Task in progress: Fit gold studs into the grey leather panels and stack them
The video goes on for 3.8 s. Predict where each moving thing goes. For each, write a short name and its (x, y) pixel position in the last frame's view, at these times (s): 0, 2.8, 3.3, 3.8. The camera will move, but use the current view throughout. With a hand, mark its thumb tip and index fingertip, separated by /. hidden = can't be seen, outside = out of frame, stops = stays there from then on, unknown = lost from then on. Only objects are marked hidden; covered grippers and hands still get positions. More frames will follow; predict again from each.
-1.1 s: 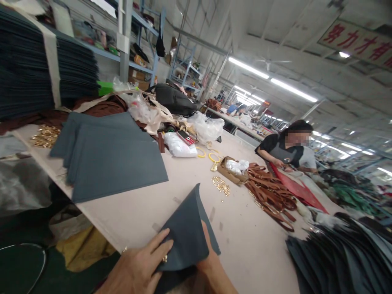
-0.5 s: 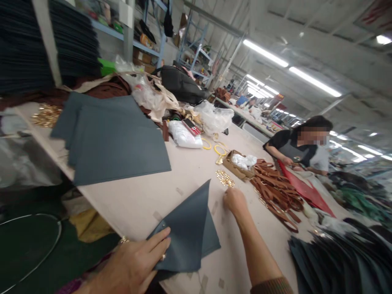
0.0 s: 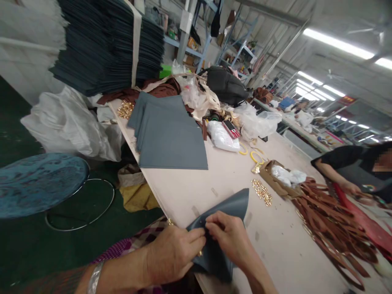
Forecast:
handful of gold studs: (200, 252) (200, 235) (166, 210) (136, 188)
left hand: (189, 257)/(205, 245) (193, 243)/(195, 245) unknown

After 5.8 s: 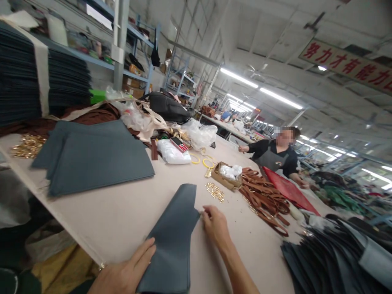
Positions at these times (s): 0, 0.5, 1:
right hand: (205, 214)/(202, 210) (223, 203)/(219, 203) (202, 201)/(201, 201)

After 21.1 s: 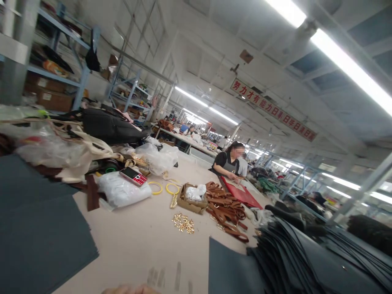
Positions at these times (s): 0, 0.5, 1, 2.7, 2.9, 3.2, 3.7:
grey leather panel: (40, 237) (40, 237) (40, 237) (40, 237) (2, 268) outside outside
handful of gold studs: hidden (110, 290) (117, 280) hidden hidden hidden hidden

